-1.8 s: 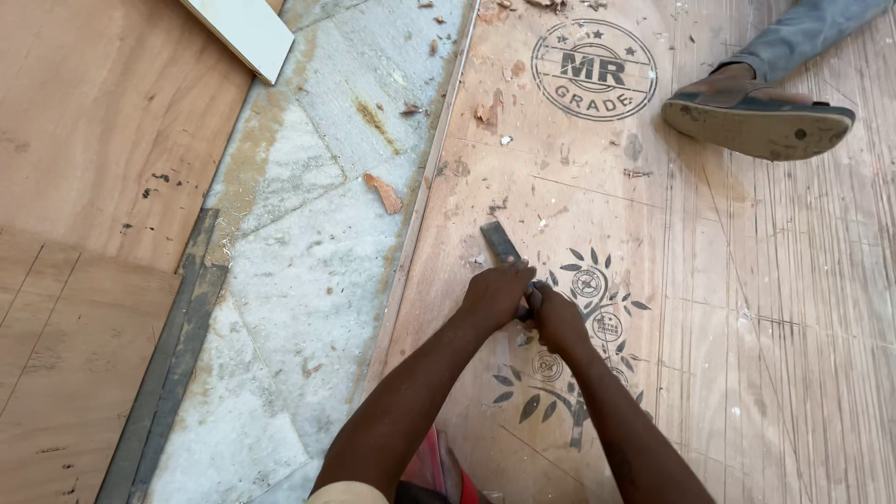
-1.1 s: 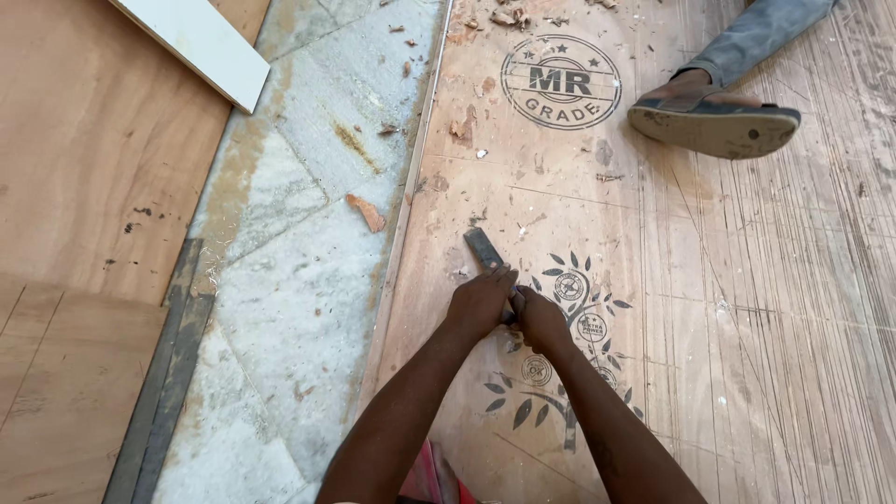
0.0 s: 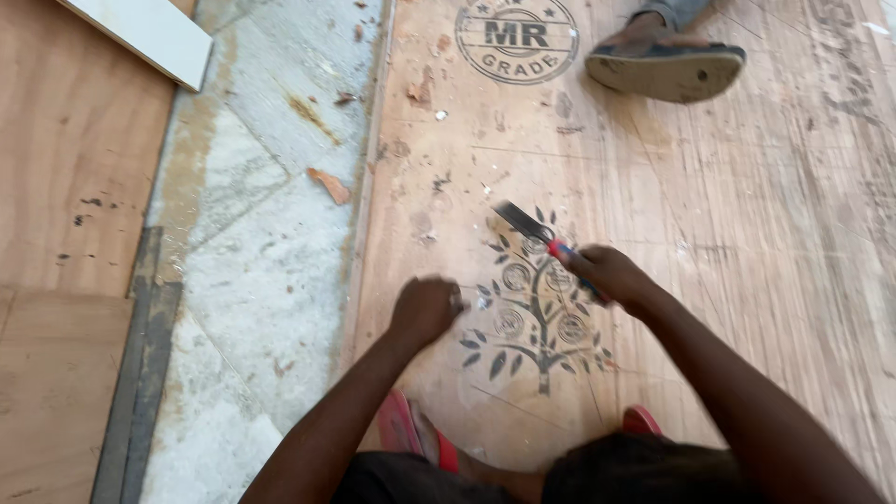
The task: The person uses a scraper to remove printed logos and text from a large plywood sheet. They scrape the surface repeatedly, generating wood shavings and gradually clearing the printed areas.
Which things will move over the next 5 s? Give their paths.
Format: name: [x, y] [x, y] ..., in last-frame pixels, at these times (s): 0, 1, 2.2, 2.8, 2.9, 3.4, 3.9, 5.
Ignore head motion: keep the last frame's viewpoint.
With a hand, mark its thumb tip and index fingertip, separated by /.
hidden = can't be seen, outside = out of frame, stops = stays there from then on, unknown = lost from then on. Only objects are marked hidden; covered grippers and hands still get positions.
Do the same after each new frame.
chisel with red and blue handle: [552, 245] [660, 279] [682, 271] [693, 262] [699, 260] [747, 242] [806, 233] [724, 385]
left hand: [465, 311]/[452, 307] [572, 393]/[560, 391] [550, 390]/[534, 345] [561, 404]/[549, 357] [562, 403]/[550, 358] [565, 403]/[552, 366] [567, 399]/[552, 368] [723, 416]/[721, 371]
right hand: [565, 258]/[576, 279] [676, 310]/[677, 328] [695, 312]/[696, 318] [709, 301]/[703, 314] [714, 298]/[707, 310] [750, 275]/[741, 285] [833, 274]/[801, 277] [739, 428]/[740, 403]

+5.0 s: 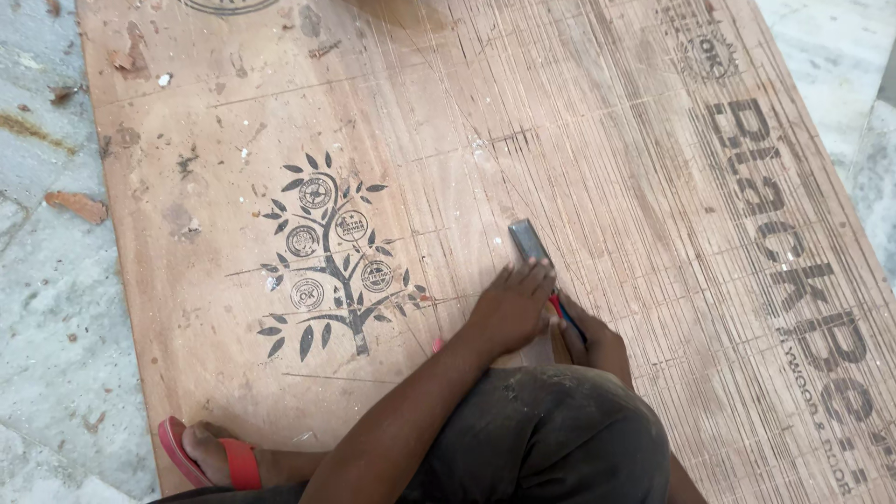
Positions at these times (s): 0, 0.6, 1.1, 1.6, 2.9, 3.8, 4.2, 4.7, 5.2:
chisel with red and blue handle: [549, 287] [557, 297] [570, 294] [567, 270] [567, 290] [521, 204] [509, 257] [466, 229] [431, 219]
left hand: [553, 319]/[550, 271] [560, 333]/[555, 287] [564, 327]/[564, 283] [571, 309]/[568, 265] [567, 318]/[560, 269] [519, 238]/[519, 192] [505, 298]/[503, 249] [473, 266]/[458, 220] [444, 248]/[422, 209]
right hand: [561, 329]/[564, 301] [564, 333]/[569, 309] [585, 328]/[585, 298] [586, 318]/[584, 289] [576, 311]/[576, 280] [533, 232]/[533, 203] [528, 291]/[524, 259] [486, 260]/[476, 227] [455, 255]/[441, 218]

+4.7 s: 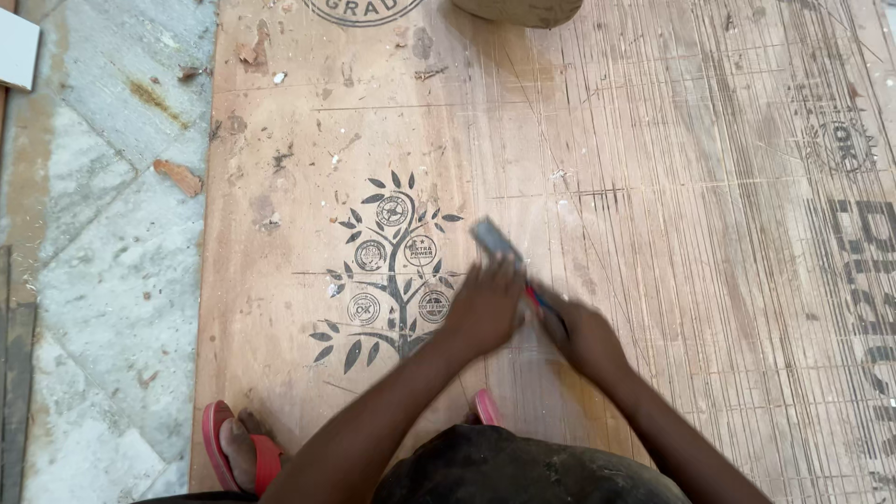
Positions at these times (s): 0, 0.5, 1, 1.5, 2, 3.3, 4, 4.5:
chisel with red and blue handle: [524, 280] [491, 262] [479, 267] [470, 283] [470, 267] [457, 273] [416, 303] [417, 297]
left hand: [523, 318]/[517, 268] [498, 294]/[484, 250] [476, 291]/[469, 251] [471, 302]/[462, 257] [463, 304]/[460, 257] [455, 298]/[450, 252] [390, 318]/[417, 305] [390, 333]/[401, 300]
right hand: [538, 317]/[535, 280] [507, 304]/[501, 263] [492, 300]/[487, 260] [482, 302]/[478, 261] [479, 302]/[475, 262] [470, 296]/[469, 260] [409, 312]/[426, 290] [410, 277]/[427, 240]

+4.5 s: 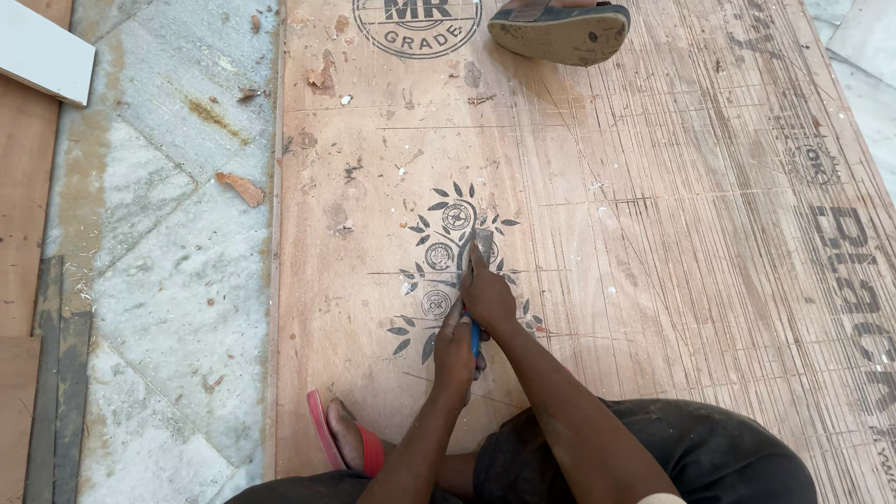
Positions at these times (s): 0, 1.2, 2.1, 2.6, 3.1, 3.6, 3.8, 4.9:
chisel with red and blue handle: [477, 291] [485, 286] [483, 284] [482, 276] [482, 287] [482, 280] [483, 267] [484, 280]
left hand: [464, 321]/[465, 294] [471, 316]/[471, 288] [478, 314]/[476, 292] stops

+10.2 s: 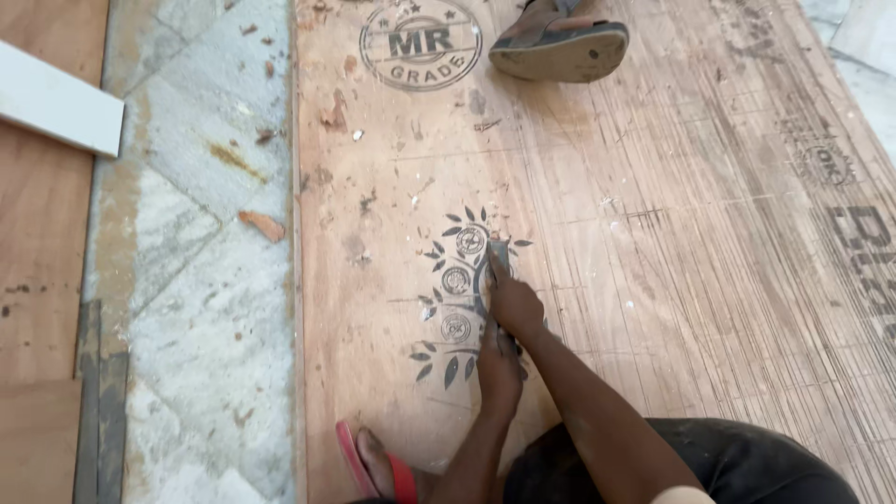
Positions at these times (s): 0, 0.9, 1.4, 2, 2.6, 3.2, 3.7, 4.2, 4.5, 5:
chisel with red and blue handle: [501, 302] [544, 298] [587, 304] [595, 285] [565, 270] [542, 252] [540, 244] [531, 246] [524, 261] [515, 263]
left hand: [499, 330]/[496, 307] [577, 349]/[541, 306] [554, 307]/[538, 267] [493, 324]/[490, 276] [554, 309]/[548, 264] [544, 283]/[538, 236] [548, 282]/[535, 234] [533, 278]/[523, 232] [528, 283]/[518, 242] [514, 287]/[511, 244]
right hand: [489, 283]/[493, 253] [538, 303]/[543, 274] [592, 323]/[597, 308] [609, 302]/[596, 276] [578, 283]/[562, 259] [559, 267]/[548, 248] [558, 263]/[546, 243] [545, 265]/[534, 244] [533, 286]/[526, 259] [528, 287]/[518, 260]

